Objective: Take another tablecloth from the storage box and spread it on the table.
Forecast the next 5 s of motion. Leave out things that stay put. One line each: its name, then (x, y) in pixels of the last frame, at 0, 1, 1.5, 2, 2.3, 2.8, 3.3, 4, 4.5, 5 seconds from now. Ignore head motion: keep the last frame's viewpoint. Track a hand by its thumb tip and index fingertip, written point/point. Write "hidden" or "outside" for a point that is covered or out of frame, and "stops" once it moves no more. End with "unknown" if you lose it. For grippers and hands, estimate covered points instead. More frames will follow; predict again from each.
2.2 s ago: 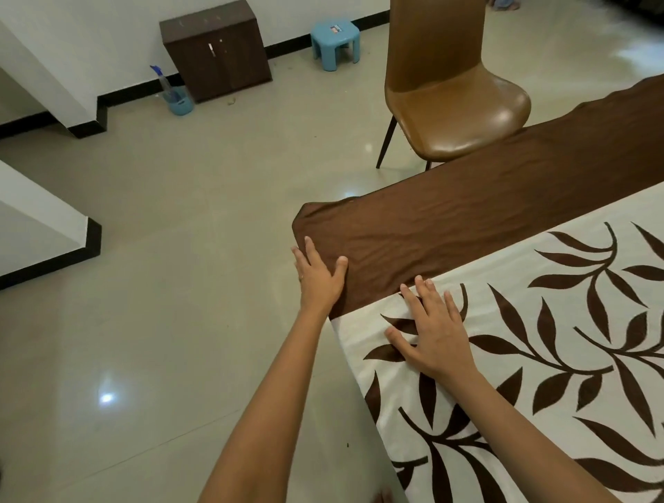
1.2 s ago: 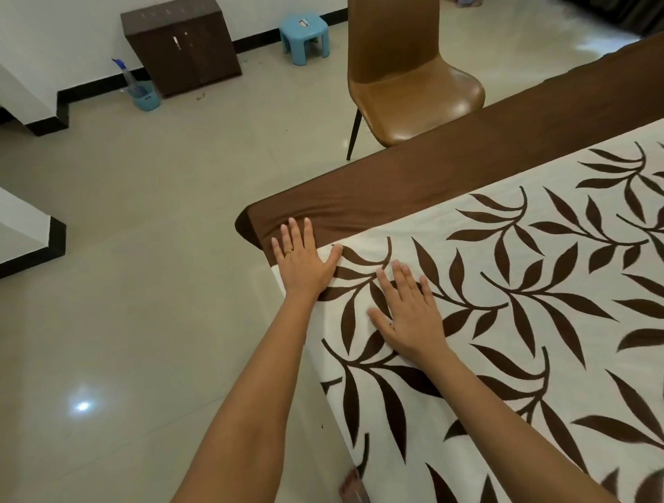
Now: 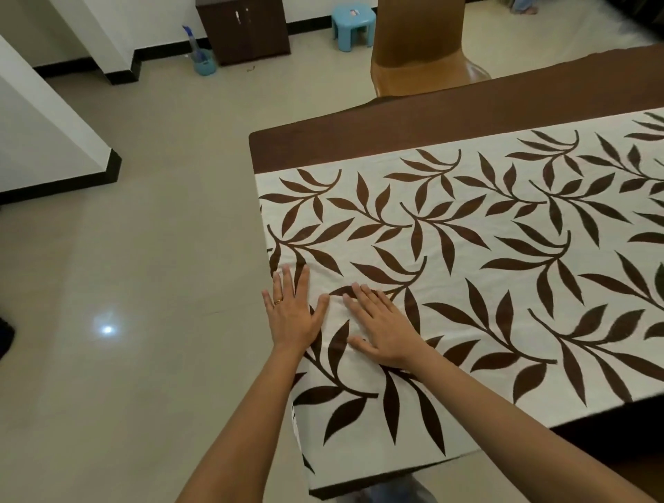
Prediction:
brown and white leaf-patterned tablecloth: (498, 259) (537, 257) (552, 242) (529, 240) (531, 229) (537, 237) (517, 208) (543, 204) (599, 218) (591, 219)
left hand: (323, 294)/(300, 266) (421, 301)/(390, 267) (425, 249)/(395, 245) (426, 221)/(394, 201) (421, 213)/(391, 194) (482, 189)/(459, 170) (471, 167)/(445, 149) (512, 195)/(474, 178) (561, 220)/(518, 202) (558, 247)/(510, 227)
right hand: (352, 331)/(349, 291) (600, 282)/(639, 265) outside (613, 195)/(636, 183) (604, 189)/(623, 177) (583, 179)/(595, 163) (555, 154)/(567, 137) (573, 195)/(573, 171) outside outside

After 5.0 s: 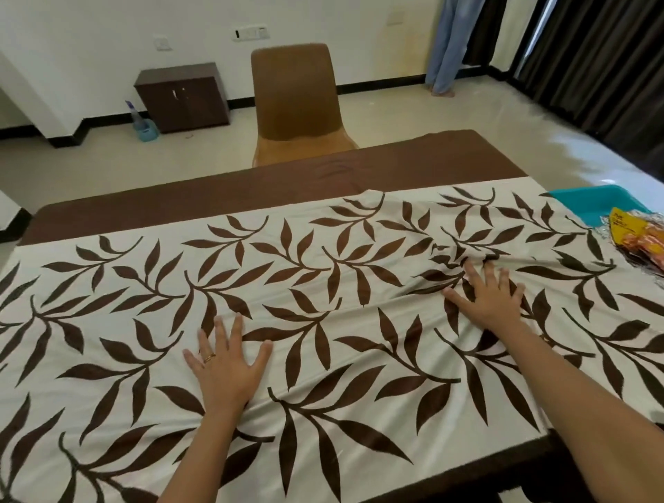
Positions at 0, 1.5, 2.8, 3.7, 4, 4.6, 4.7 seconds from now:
brown and white leaf-patterned tablecloth: (327, 306) (371, 296) (360, 271) (361, 258) (356, 258) (354, 267) (356, 274)
left hand: (267, 340)/(236, 314) (443, 297)/(409, 268) (427, 237)/(395, 238) (421, 220)/(389, 206) (296, 305)/(252, 321) (272, 323)/(225, 338) (280, 339)/(234, 348)
right hand: (447, 290)/(469, 263) (525, 230)/(526, 214) (464, 179)/(464, 166) (454, 175)/(456, 160) (485, 184)/(488, 170) (477, 223)/(477, 201) (461, 267)/(456, 236)

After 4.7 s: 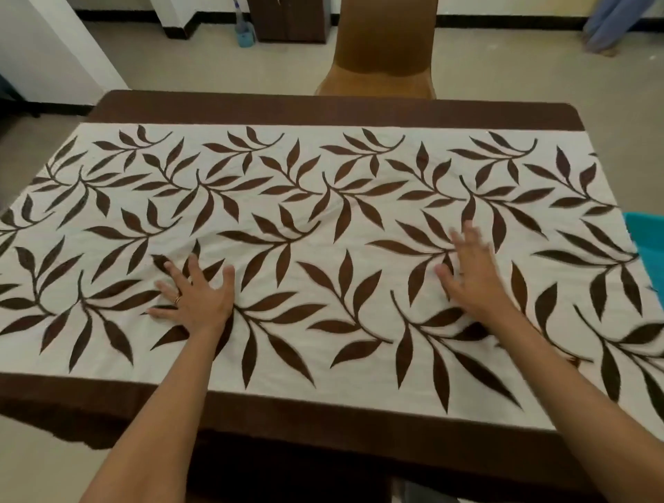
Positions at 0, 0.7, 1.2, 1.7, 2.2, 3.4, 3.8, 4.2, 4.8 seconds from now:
brown and white leaf-patterned tablecloth: (322, 233) (301, 253) (302, 243) (278, 242) (225, 243) (200, 204) (190, 193) (184, 193) (184, 194)
left hand: (231, 267)/(196, 261) (183, 331)/(147, 307) (176, 305)/(147, 289) (149, 280)/(127, 258) (111, 253)/(104, 227) (109, 165)/(113, 147) (117, 153)/(111, 133) (104, 156)/(104, 140) (95, 166)/(96, 150)
right hand: (436, 264)/(451, 229) (456, 351)/(490, 319) (435, 336)/(475, 305) (232, 283)/(249, 246) (168, 271)/(188, 240) (144, 175)/(171, 160) (150, 161)/(172, 145) (146, 164)/(168, 148) (142, 175)/(162, 156)

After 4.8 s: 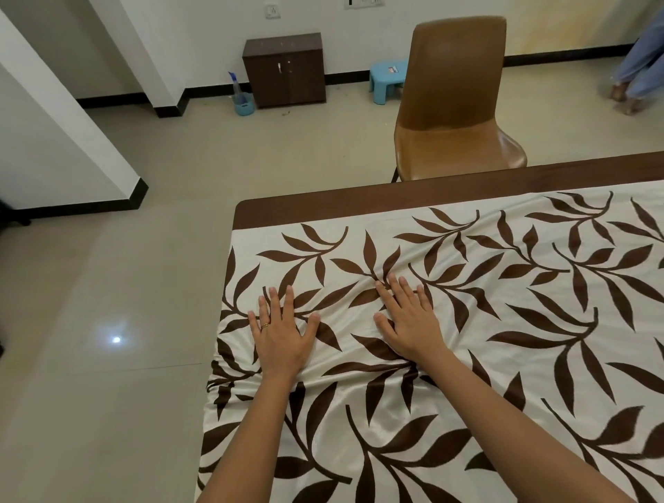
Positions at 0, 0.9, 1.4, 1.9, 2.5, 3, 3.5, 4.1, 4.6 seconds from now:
brown and white leaf-patterned tablecloth: (467, 332) (484, 343) (494, 363) (524, 387) (575, 401) (658, 394) (655, 388) outside outside
left hand: (314, 313)/(287, 287) (290, 341)/(260, 317) (294, 462)/(258, 417) outside outside outside outside outside outside
right hand: (378, 312)/(380, 280) (389, 385)/(398, 339) (367, 477)/(369, 404) outside/(389, 481) outside outside outside outside outside

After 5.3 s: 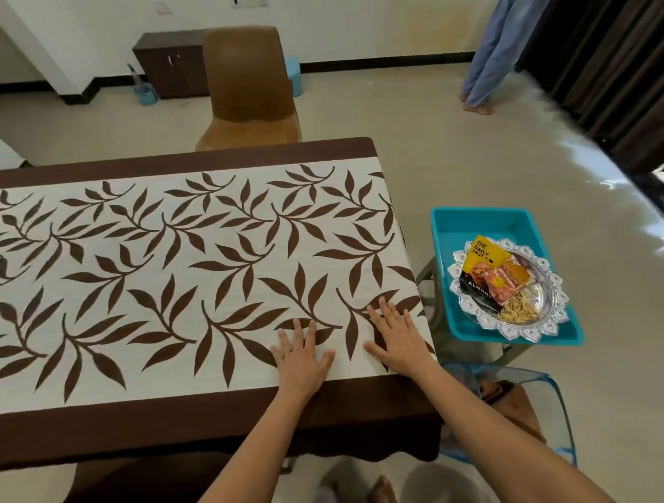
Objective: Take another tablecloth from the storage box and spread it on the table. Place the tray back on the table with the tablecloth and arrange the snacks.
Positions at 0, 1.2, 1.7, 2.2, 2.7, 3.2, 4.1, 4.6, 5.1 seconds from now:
brown and white leaf-patterned tablecloth: (197, 275) (175, 289) stops
ornate silver tray: (508, 288) (507, 287) (508, 284) (508, 205) (363, 159) (202, 205) (108, 221) stops
yellow and orange snack packets: (492, 273) (492, 273) (497, 270) (491, 194) (342, 151) (178, 203) (82, 221) stops
pile of nut shells: (518, 309) (518, 309) (527, 301) (534, 219) (394, 167) (224, 206) (116, 216) stops
left hand: (332, 344)/(311, 317) (470, 276)/(455, 269) (475, 289)/(461, 268) (464, 226)/(447, 201) (329, 199)/(298, 180) (164, 257)/(138, 244) (75, 271)/(45, 264) (70, 270)/(32, 262) (65, 255)/(37, 252)
right hand: (365, 338)/(372, 302) (539, 314)/(577, 314) (542, 315)/(571, 315) (551, 222)/(589, 209) (417, 164)/(433, 137) (252, 200)/(255, 170) (150, 205)/(158, 184) (158, 204)/(163, 186) (84, 247)/(84, 209)

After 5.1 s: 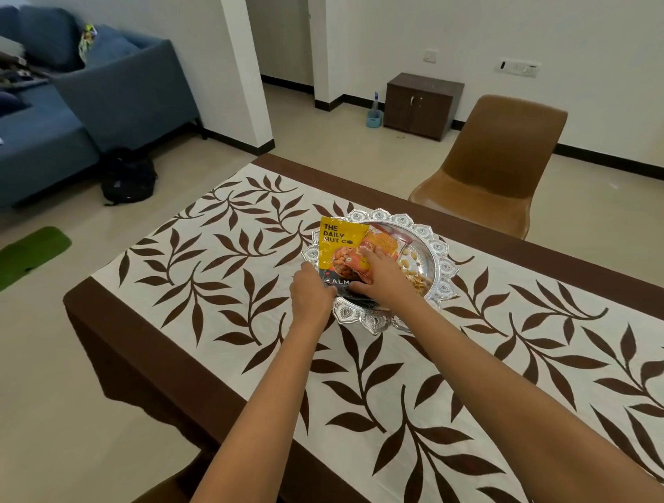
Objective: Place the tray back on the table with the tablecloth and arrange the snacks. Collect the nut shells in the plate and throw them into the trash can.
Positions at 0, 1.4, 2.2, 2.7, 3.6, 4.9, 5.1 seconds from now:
yellow and orange snack packets: (354, 255) (374, 233) (517, 331) (501, 356) (502, 347) stops
pile of nut shells: (415, 280) (415, 280) (415, 280) (415, 280) (392, 273) (381, 269) (375, 272)
left hand: (335, 287)/(317, 272) (360, 237)/(353, 222) (380, 266)/(378, 265) (388, 275)/(384, 269) (356, 283)/(356, 287) (359, 257)/(381, 252) (366, 257)/(379, 253)
right hand: (349, 286)/(362, 248) (414, 223)/(387, 244) (515, 337)/(526, 330) (499, 355)/(535, 357) (367, 291)/(383, 276) (377, 264)/(369, 267) (368, 258)/(358, 258)

